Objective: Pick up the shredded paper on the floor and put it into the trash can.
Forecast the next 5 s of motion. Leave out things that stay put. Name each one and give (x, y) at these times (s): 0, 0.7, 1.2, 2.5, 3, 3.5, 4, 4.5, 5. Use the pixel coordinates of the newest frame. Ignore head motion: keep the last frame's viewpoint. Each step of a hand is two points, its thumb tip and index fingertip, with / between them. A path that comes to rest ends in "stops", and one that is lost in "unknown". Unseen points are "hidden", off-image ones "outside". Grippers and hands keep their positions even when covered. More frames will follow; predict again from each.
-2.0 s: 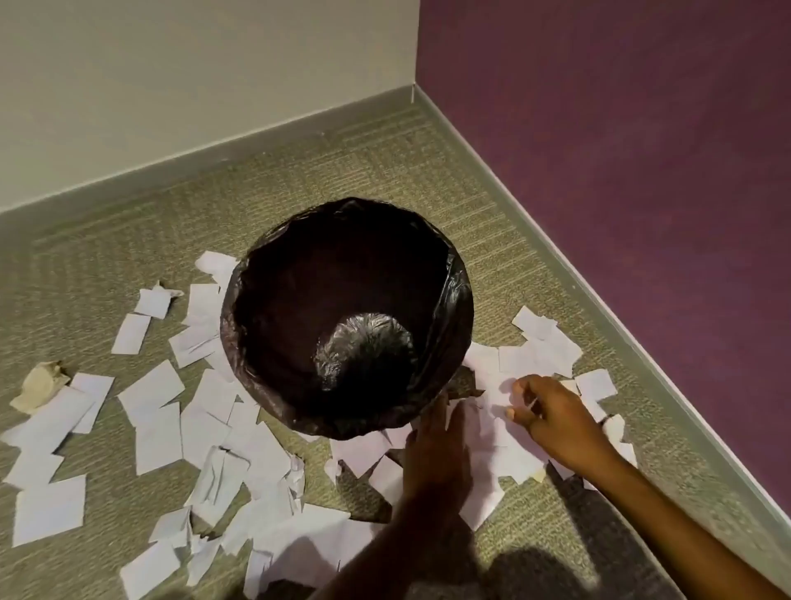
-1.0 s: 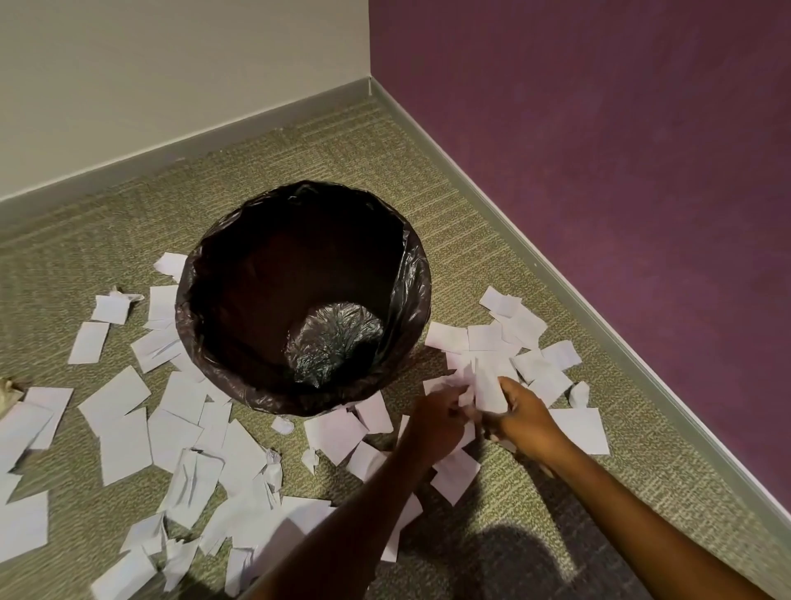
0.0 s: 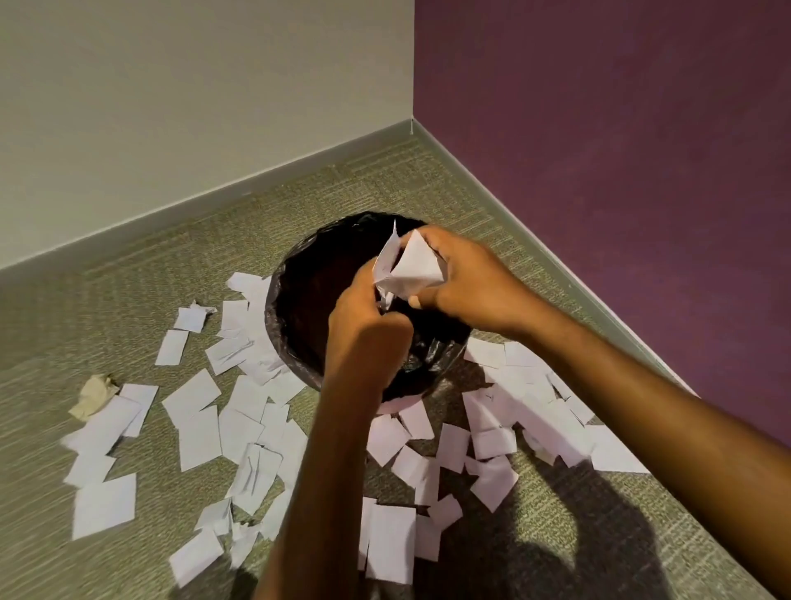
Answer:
handful of white paper scraps: (407, 266) (374, 354) (374, 354) (374, 354) hidden hidden hidden hidden hidden
handful of white paper scraps: (525, 396) (525, 396) (526, 410) (569, 314) (400, 354) stops
handful of white and yellowish paper scraps: (615, 452) (615, 452) (615, 452) (615, 452) (615, 452) (615, 452) (615, 452) (615, 452) (596, 429)
left hand: (391, 329)/(397, 253) (544, 402)/(531, 394) (503, 455)/(489, 387) (536, 320)/(538, 293) (358, 238)/(378, 253) (535, 292)/(547, 292) (532, 424)/(511, 389) (506, 439)/(502, 409) (505, 451)/(497, 425)
right hand: (415, 301)/(401, 245) (547, 354)/(549, 340) (520, 436)/(548, 410) (554, 346)/(559, 306) (425, 307)/(421, 251) (544, 320)/(536, 295) (553, 436)/(553, 417) (506, 440)/(544, 442) (601, 448)/(612, 437)

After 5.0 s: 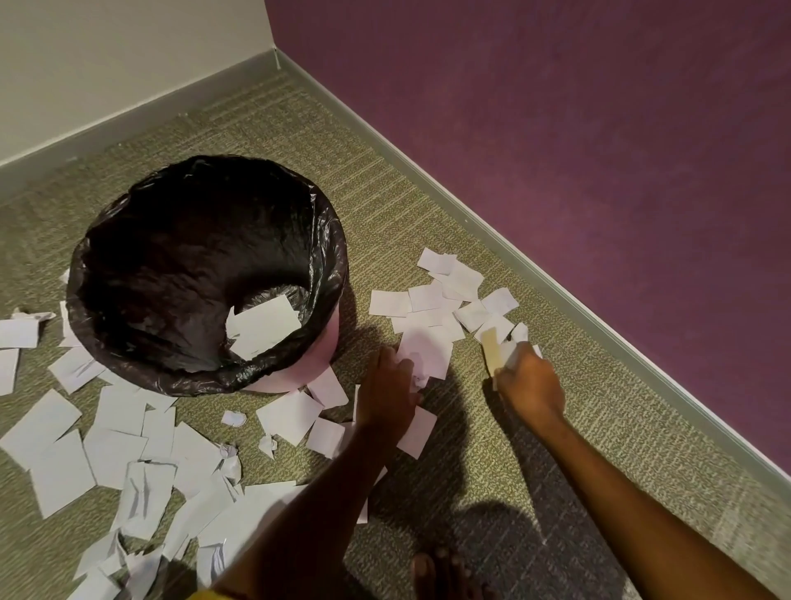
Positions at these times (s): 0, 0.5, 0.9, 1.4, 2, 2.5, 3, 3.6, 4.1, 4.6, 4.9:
handful of white and yellowish paper scraps: (502, 355) (519, 359) (511, 358) (506, 356) (485, 338) (477, 301) (378, 188) (256, 325) stops
left hand: (421, 396)/(410, 373) (426, 385)/(407, 351) (430, 390)/(404, 356) (398, 375)/(401, 349) (429, 347)/(429, 323) (439, 318)/(451, 283) (326, 226)/(325, 176) (162, 250)/(173, 236) (426, 283)/(430, 268) (444, 361)/(401, 321) (434, 357)/(404, 331)
right hand: (508, 371)/(516, 359) (499, 384)/(549, 351) (502, 386)/(536, 346) (506, 387)/(531, 346) (482, 360)/(494, 334) (471, 318)/(476, 279) (361, 236)/(368, 161) (262, 262)/(252, 201) (478, 253)/(473, 234) (502, 346)/(508, 331) (502, 346)/(503, 330)

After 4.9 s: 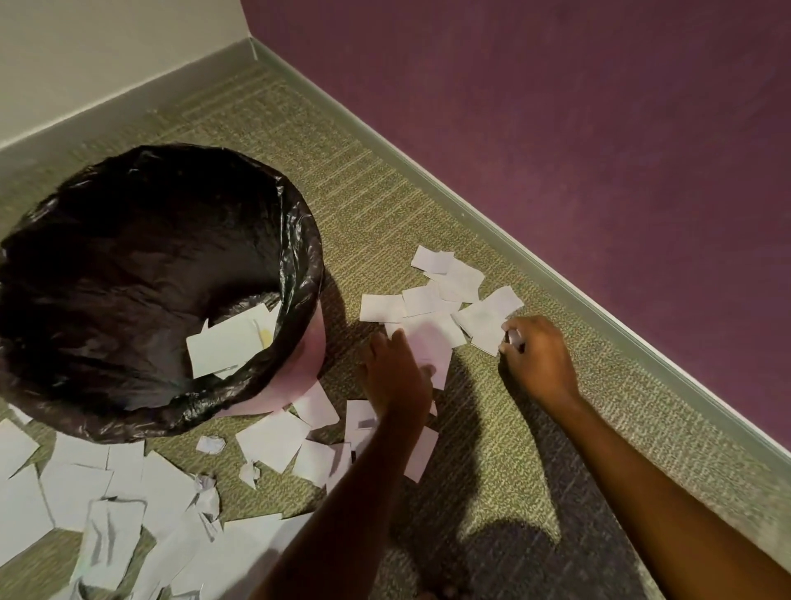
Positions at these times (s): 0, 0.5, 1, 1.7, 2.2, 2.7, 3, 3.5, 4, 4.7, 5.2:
handful of white paper scraps: (487, 318) (481, 319) (462, 327) (439, 354) (431, 338) (392, 192) (179, 228) (204, 326) hidden hidden hidden
handful of white paper scraps: hidden hidden hidden hidden hidden hidden (416, 363) (416, 363) (416, 363) (416, 363) (433, 345)
left hand: (433, 367)/(398, 338) (430, 363)/(411, 341) (436, 370)/(402, 300) (421, 358)/(424, 349) (436, 327)/(433, 324) (374, 213)/(361, 146) (197, 223)/(181, 172) (103, 213)/(202, 231) (331, 225)/(370, 222) (430, 371)/(401, 334) (418, 363)/(404, 332)
right hand: (508, 351)/(508, 333) (463, 354)/(481, 288) (464, 351)/(475, 310) (452, 361)/(447, 343) (434, 336)/(432, 320) (398, 196)/(387, 143) (203, 222)/(192, 168) (161, 224)/(155, 247) (407, 211)/(388, 208) (450, 368)/(461, 368) (435, 366)/(440, 369)

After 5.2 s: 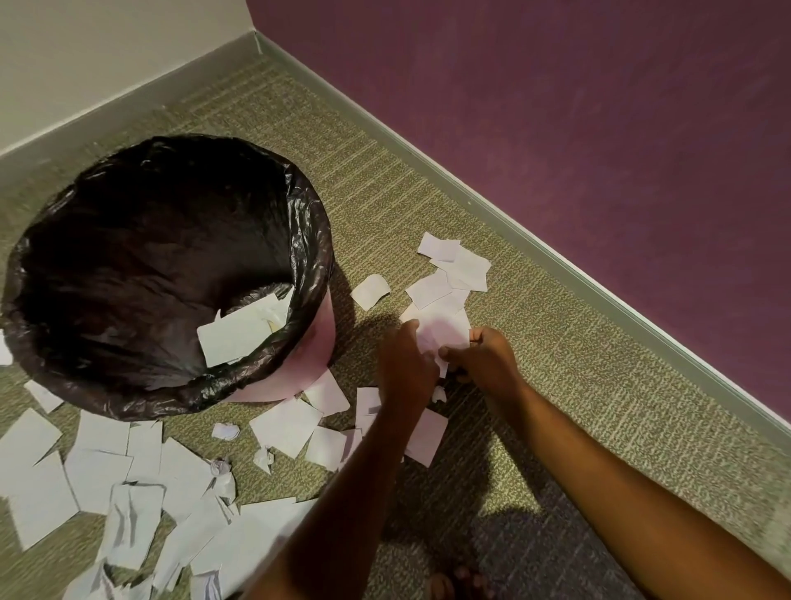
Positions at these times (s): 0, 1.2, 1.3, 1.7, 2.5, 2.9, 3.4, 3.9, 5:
handful of white paper scraps: (441, 330) (463, 322) (465, 322) (473, 322) (443, 306) (428, 301) (425, 302) (439, 333) (290, 186)
left hand: (427, 351)/(412, 320) (419, 292)/(418, 277) (433, 297)/(423, 284) (441, 333)/(428, 311) (405, 318)/(401, 307) (401, 322)/(394, 314) (404, 325)/(393, 314) (417, 347)/(413, 333) (216, 211)/(226, 197)
right hand: (444, 353)/(449, 356) (483, 335)/(489, 330) (479, 337)/(487, 333) (480, 327)/(487, 320) (439, 319)/(466, 305) (436, 327)/(461, 294) (444, 327)/(457, 293) (440, 357)/(462, 326) (278, 211)/(284, 135)

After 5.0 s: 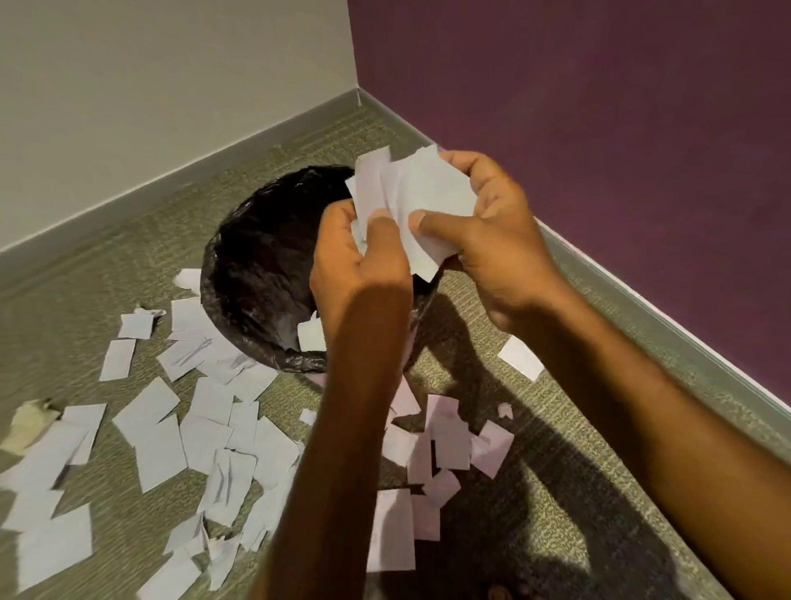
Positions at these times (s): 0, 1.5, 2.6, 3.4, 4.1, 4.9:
handful of white paper scraps: (412, 207) (349, 320) (349, 320) (349, 320) (349, 320) hidden
handful of white paper scraps: (522, 358) (536, 324) (525, 289) (526, 334) (549, 320) (376, 240)
left hand: (382, 217)/(387, 208) (526, 360)/(511, 345) (507, 304)/(508, 292) (501, 322)/(511, 313) (524, 320)/(519, 306) (321, 252)/(302, 186)
right hand: (417, 222)/(429, 167) (546, 363)/(558, 336) (547, 321)/(558, 314) (545, 344)/(554, 335) (553, 314)/(565, 296) (400, 246)/(392, 190)

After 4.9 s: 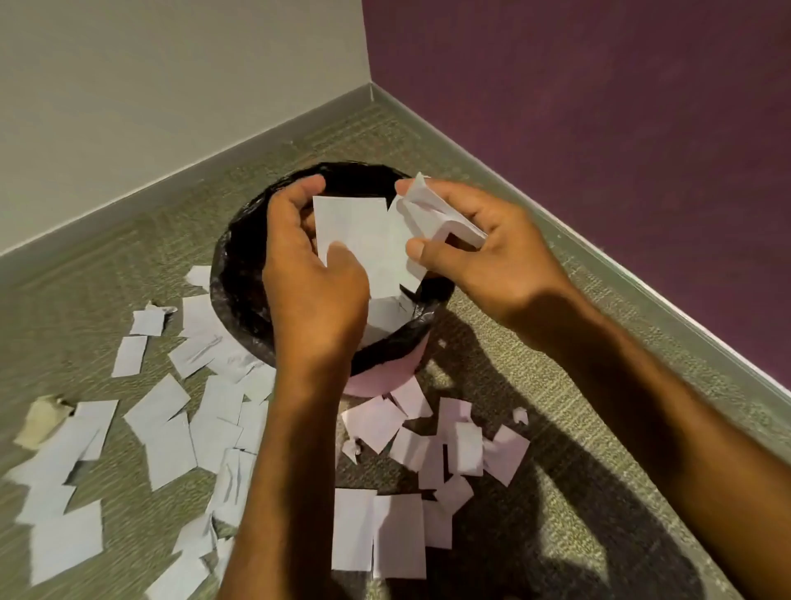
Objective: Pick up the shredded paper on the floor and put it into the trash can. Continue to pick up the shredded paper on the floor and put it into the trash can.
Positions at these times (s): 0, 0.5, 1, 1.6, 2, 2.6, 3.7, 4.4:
handful of white paper scraps: (389, 238) (374, 312) (374, 312) (374, 312) (374, 312) (374, 312) (374, 312) hidden
handful of white paper scraps: (480, 448) (480, 448) (480, 448) (484, 450) (484, 450) (492, 448) (490, 234) (312, 335)
left hand: (333, 251)/(314, 181) (286, 274)/(280, 213) (456, 398)/(501, 388) (470, 447)/(475, 411) (465, 433)/(463, 416) (479, 435)/(481, 427) (476, 248)/(478, 230) (313, 244)/(293, 219)
right hand: (415, 244)/(408, 185) (383, 264)/(379, 192) (503, 257)/(503, 237) (515, 428)/(503, 409) (515, 452)/(494, 416) (518, 451)/(510, 437) (507, 198)/(498, 198) (368, 169)/(347, 191)

